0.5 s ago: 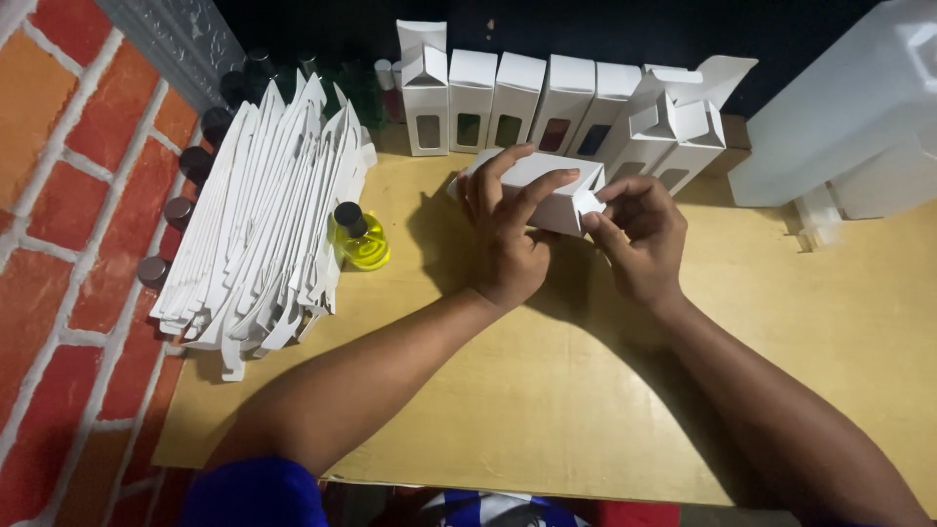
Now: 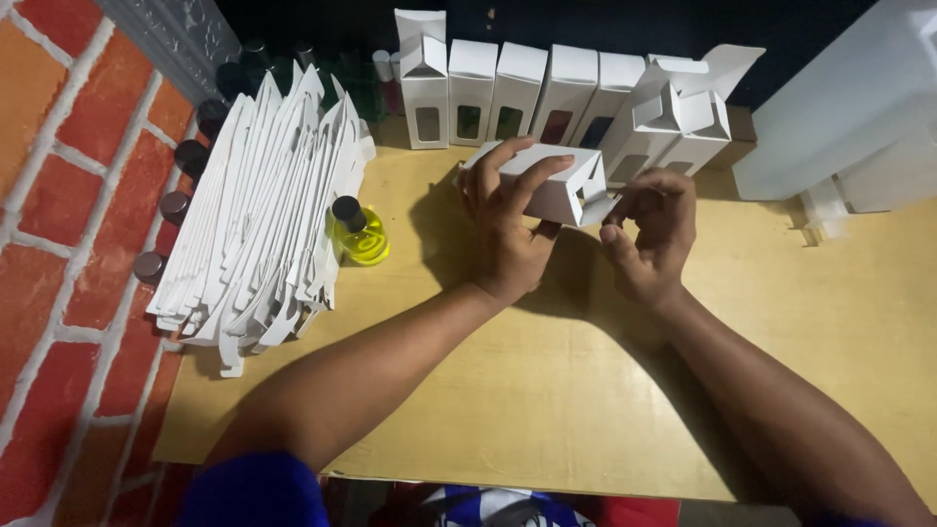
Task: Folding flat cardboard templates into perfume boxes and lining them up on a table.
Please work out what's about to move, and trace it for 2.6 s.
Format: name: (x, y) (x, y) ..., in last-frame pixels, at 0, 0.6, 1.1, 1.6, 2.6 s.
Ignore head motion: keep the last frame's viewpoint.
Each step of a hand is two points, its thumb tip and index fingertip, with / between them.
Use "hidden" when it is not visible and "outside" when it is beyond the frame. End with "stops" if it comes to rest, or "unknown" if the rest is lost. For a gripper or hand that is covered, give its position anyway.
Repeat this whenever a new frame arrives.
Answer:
left hand: (567, 205)/(574, 162) (574, 218)/(587, 181) (564, 215)/(591, 179) (566, 215)/(598, 189) (556, 212)/(586, 179)
right hand: (605, 225)/(639, 186) (623, 230)/(610, 228) (601, 222)/(607, 167) (601, 209)/(617, 130) (616, 207)/(607, 163)

